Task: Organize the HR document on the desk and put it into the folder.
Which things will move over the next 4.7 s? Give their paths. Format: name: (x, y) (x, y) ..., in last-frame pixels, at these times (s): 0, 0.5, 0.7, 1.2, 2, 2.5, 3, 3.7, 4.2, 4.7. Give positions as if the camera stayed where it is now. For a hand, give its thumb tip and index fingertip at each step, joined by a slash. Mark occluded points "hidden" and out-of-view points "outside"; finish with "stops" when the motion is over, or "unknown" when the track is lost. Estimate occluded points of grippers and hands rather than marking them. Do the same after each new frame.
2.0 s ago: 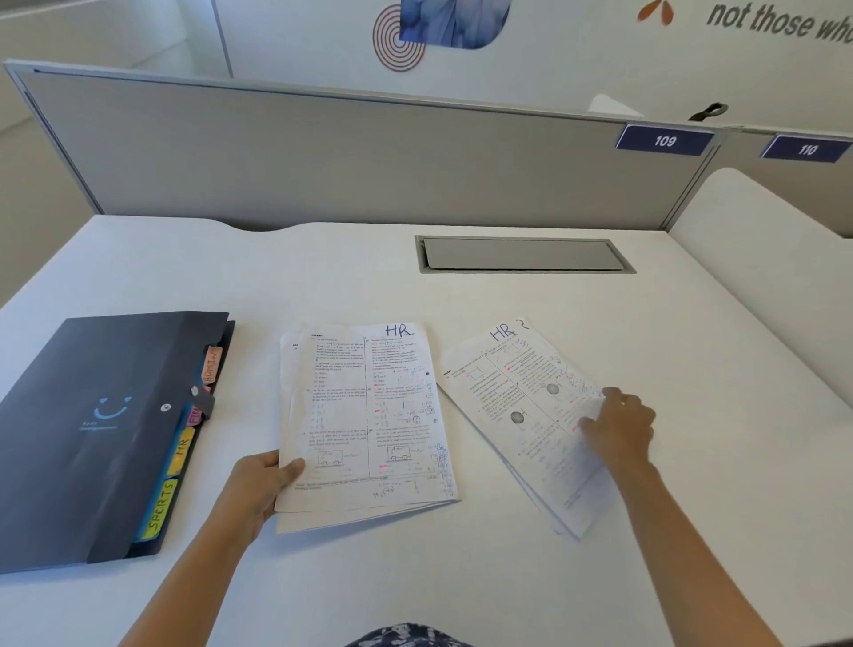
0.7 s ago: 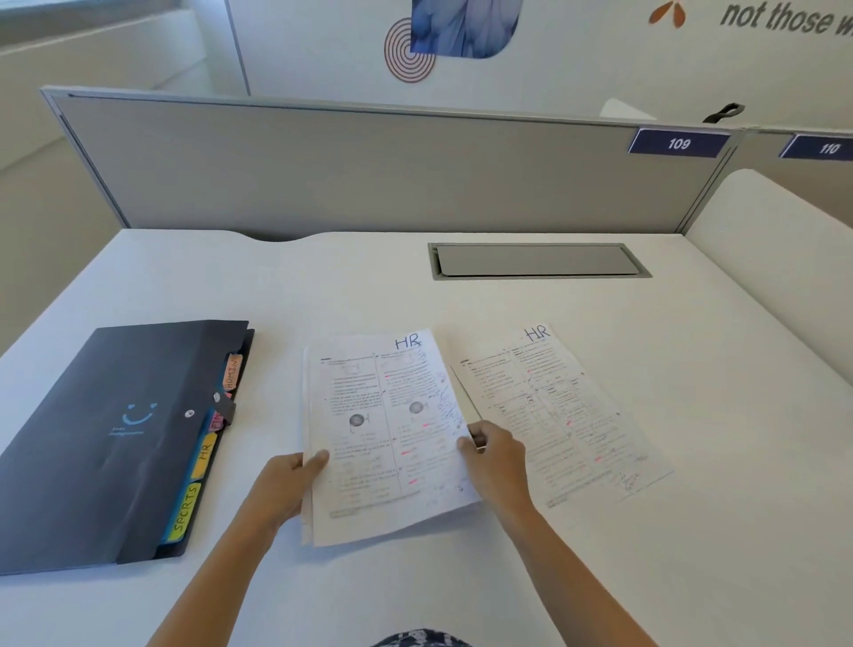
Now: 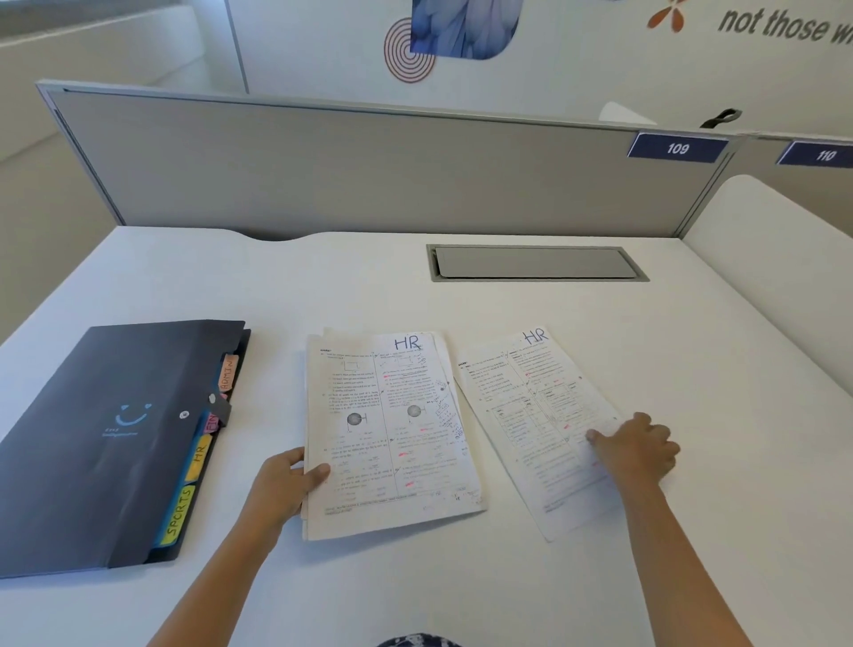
stack of HR papers: (391, 435) (421, 419) (428, 433) (425, 417) (404, 416) (407, 398) (409, 366) (408, 380) (400, 382) (352, 428)
HR sheet with two circle diagrams: (388, 430) (420, 415) (423, 427) (422, 414) (404, 418) (407, 399) (407, 375) (408, 388) (400, 390) (352, 428)
HR sheet with printed text: (546, 424) (521, 399) (504, 408) hidden hidden hidden hidden hidden hidden hidden
left hand: (326, 469)/(321, 452) (355, 454)/(356, 438) (358, 457)/(363, 443) (351, 438)/(350, 424) (308, 311)/(328, 326) (305, 333)/(320, 347) (307, 295)/(312, 310) (311, 368)/(334, 361) (309, 397)/(322, 417) (263, 439)/(271, 458)
right hand: (589, 436)/(640, 431) (534, 450)/(537, 439) (516, 451)/(510, 463) (488, 435)/(480, 415) (472, 365)/(480, 346) (478, 367)/(481, 356) (493, 331)/(490, 314) (470, 375)/(467, 364) (457, 389)/(451, 381) (441, 450)/(435, 456)

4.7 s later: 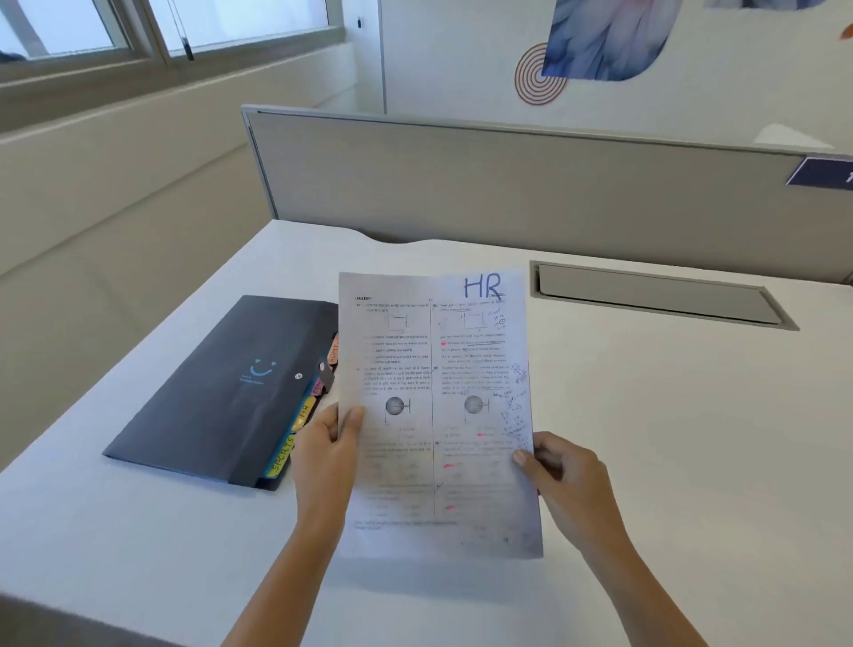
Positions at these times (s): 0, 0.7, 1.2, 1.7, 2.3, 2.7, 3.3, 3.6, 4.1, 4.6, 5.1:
stack of HR papers: (436, 414) (440, 415) (423, 416) (378, 411) (306, 390) (289, 383) (296, 372) (305, 377) (298, 381) hidden hidden
HR sheet with two circle diagrams: (436, 414) (440, 412) (423, 414) (378, 409) (307, 388) (289, 380) (296, 372) (305, 377) (298, 381) hidden hidden
dark folder with smiley and colored tabs: (243, 380) (243, 380) (238, 383) (232, 389) (221, 386) (222, 386) (231, 384) (231, 386) (232, 387) (242, 386) (250, 389)
left hand: (360, 404)/(363, 424) (300, 440)/(255, 415) (259, 442)/(254, 437) (212, 443)/(232, 427) (214, 436)/(226, 437) (221, 433)/(243, 419) (239, 424)/(250, 402) (252, 424)/(259, 402) (255, 432)/(262, 401) (283, 431)/(275, 412) (298, 430)/(263, 415)
right hand: (517, 454)/(510, 459) (504, 459)/(495, 452) (485, 461)/(478, 453) (444, 443)/(431, 441) (368, 404)/(357, 421) (325, 390)/(311, 401) (290, 392)/(291, 394) (286, 406)/(291, 410) (288, 404)/(295, 407) (334, 390)/(348, 378) (345, 372)/(345, 366)

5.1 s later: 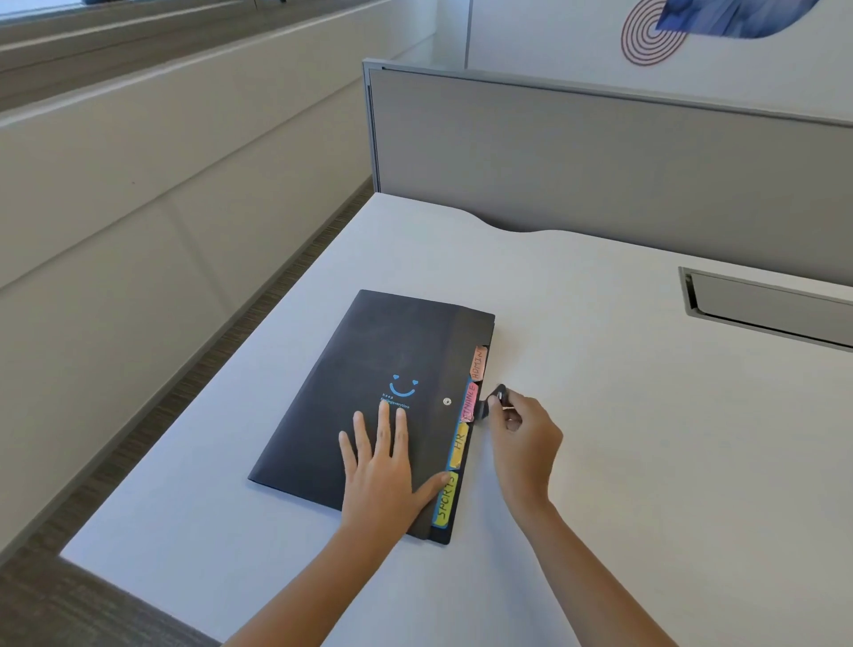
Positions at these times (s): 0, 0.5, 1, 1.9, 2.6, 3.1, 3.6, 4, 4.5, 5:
right hand: (498, 398)/(496, 390) (456, 415)/(453, 400) (461, 409)/(460, 391) (468, 423)/(453, 397) (457, 400)/(456, 400) (455, 426)/(450, 408) (452, 437)/(448, 408) (453, 448)/(447, 432) (455, 461)/(452, 430) (453, 407)/(454, 410)

